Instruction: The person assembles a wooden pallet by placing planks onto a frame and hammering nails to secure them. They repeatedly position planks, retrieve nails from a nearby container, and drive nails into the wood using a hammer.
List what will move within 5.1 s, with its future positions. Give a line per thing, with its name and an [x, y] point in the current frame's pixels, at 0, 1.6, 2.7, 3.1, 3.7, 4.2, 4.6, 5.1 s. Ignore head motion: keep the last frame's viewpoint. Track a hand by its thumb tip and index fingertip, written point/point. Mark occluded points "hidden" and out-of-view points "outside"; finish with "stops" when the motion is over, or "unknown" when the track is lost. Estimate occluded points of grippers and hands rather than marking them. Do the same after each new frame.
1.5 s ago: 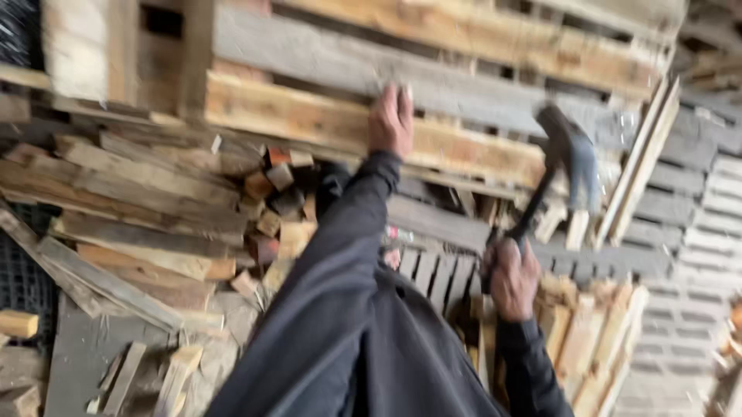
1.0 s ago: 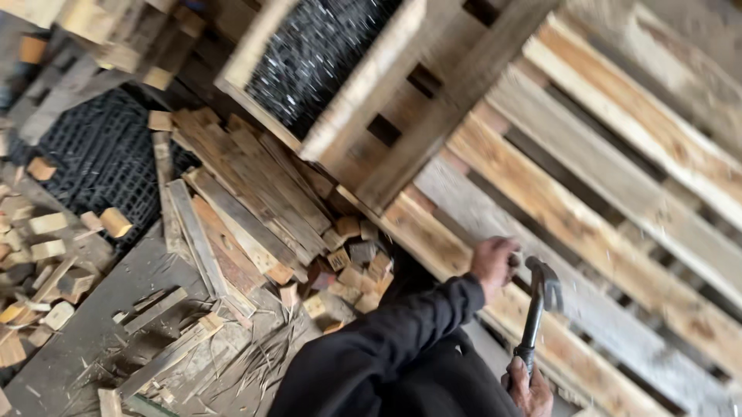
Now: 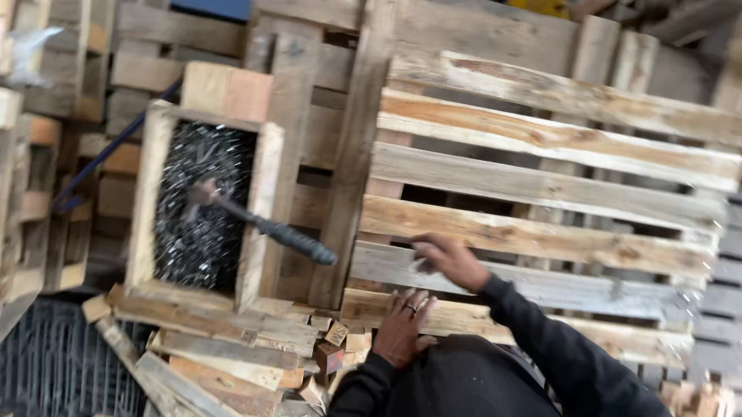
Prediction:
wooden pallet: [545, 197] [568, 244] [734, 176] [675, 151] [604, 150] [550, 174] [528, 173] [508, 183]
left hand: [429, 342]/[429, 301] [469, 363]/[496, 319] [591, 137]/[557, 109] [599, 369]/[589, 310] [523, 372]/[511, 323] [438, 360]/[443, 310] [408, 315]/[426, 279] [388, 315]/[402, 296]
right hand: [417, 243]/[406, 236] [716, 405]/outside unknown

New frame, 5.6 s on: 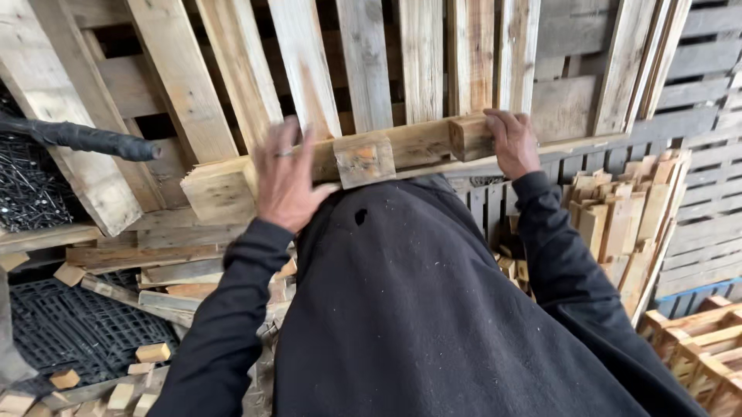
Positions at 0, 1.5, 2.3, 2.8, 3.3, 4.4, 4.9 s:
claw hammer: [41, 131] [177, 30] outside outside outside outside outside
wooden pallet: [359, 64] outside stops
left hand: [336, 194]/[306, 131] [247, 121]/[272, 137] outside outside outside outside outside
right hand: [489, 113]/[486, 101] [283, 81]/[280, 56] [352, 58]/[367, 65] [309, 23]/[321, 0] [332, 31]/[353, 23] [324, 15]/[340, 37] outside/[369, 25]

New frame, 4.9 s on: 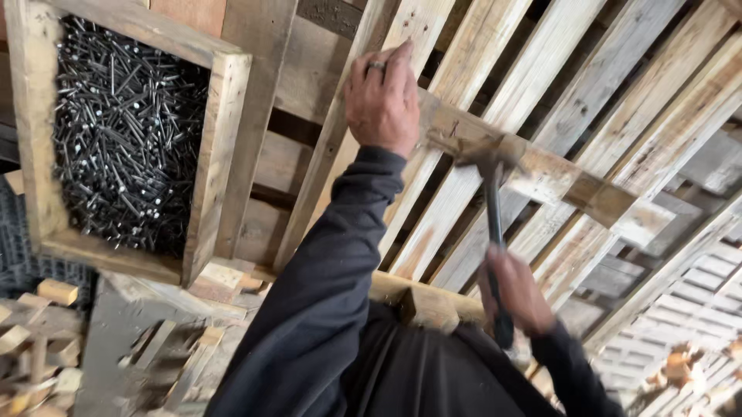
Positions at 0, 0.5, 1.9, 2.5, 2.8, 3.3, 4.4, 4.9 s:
claw hammer: [494, 226] [484, 209] [491, 204] [558, 210] [469, 202] [547, 284] [619, 278] [710, 263]
left hand: [409, 66]/[408, 46] [408, 62]/[409, 39] [412, 63]/[410, 51] [413, 56]/[411, 40] [397, 58]/[398, 38] [534, 129]/[527, 111] [526, 133]/[516, 125] [524, 135]/[514, 128]
right hand: [497, 243]/[488, 251] [484, 234]/[477, 244] [489, 241]/[477, 251] [519, 249]/[497, 235] [475, 244]/[469, 254] [536, 310]/[539, 318] [583, 298]/[560, 287] [655, 298]/[623, 286]

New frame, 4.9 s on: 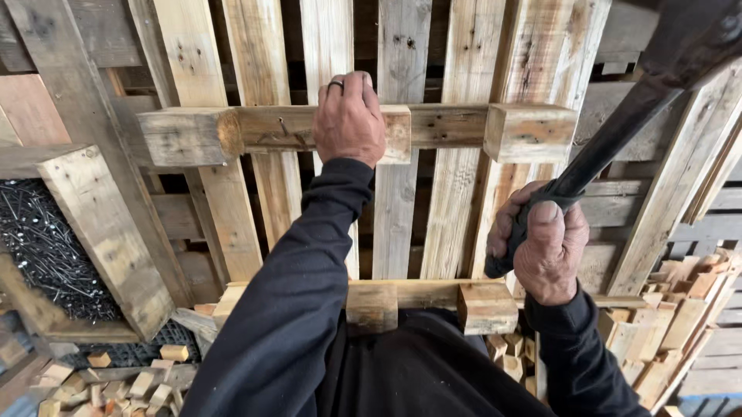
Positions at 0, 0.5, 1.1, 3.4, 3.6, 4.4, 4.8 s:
claw hammer: [603, 145] [598, 168] [453, 195] [482, 245] [453, 341] [430, 372] [463, 337]
right hand: [539, 215]/[519, 211] [524, 203]/[504, 224] [454, 222]/[458, 234] [482, 297]/[489, 296] [454, 377]/[462, 379] [446, 400]/[462, 384] [462, 370]/[469, 358]

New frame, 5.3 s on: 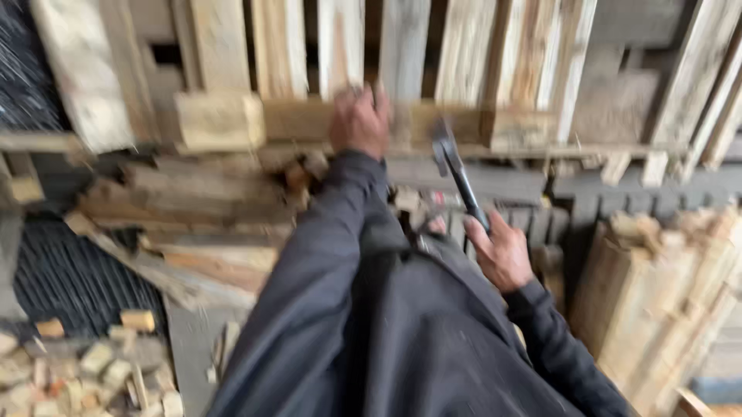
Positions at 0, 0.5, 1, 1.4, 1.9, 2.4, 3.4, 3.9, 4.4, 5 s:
claw hammer: [464, 191] [490, 166] [482, 183] [424, 264] [440, 247] [537, 208] [544, 180] [494, 170] [387, 225] [385, 198]
left hand: [382, 88]/[373, 103] [384, 86]/[376, 99] [385, 82]/[374, 90] [378, 84]/[371, 96] [378, 85]/[369, 96] [378, 87]/[369, 97] [382, 82]/[373, 96] [357, 73]/[353, 68] [208, 70]/[210, 79] [211, 73]/[214, 81]
right hand: [470, 227]/[476, 221] [492, 205]/[478, 225] [474, 210]/[477, 223] [456, 266]/[470, 251] [462, 260]/[476, 248] [498, 235]/[481, 238] [507, 200]/[490, 216] [492, 197]/[488, 218] [410, 235]/[421, 217] [386, 215]/[401, 211]

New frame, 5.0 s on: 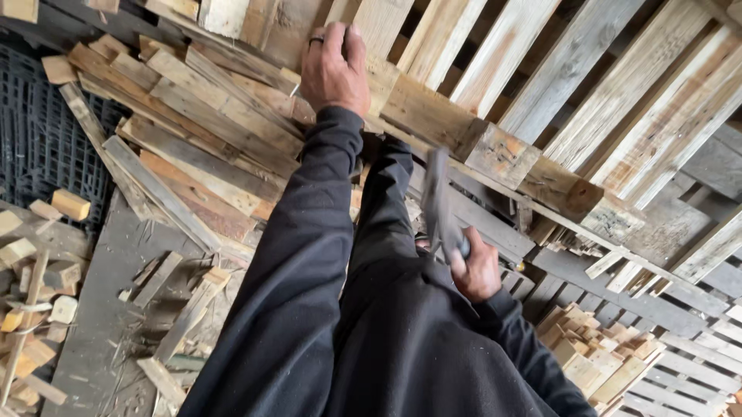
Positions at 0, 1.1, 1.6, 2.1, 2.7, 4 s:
claw hammer: [448, 226] [427, 197] [447, 200] [423, 205] [526, 205] [425, 228]
left hand: [355, 29]/[348, 36] [358, 27]/[355, 23] [363, 33]/[356, 19] [360, 30]/[354, 19] [357, 28]/[351, 14] [351, 22]/[349, 14]
right hand: [445, 244]/[453, 244] [446, 238]/[458, 231] [448, 240]/[466, 231] [430, 242]/[446, 231] [473, 233]/[461, 231] [447, 237]/[459, 224]

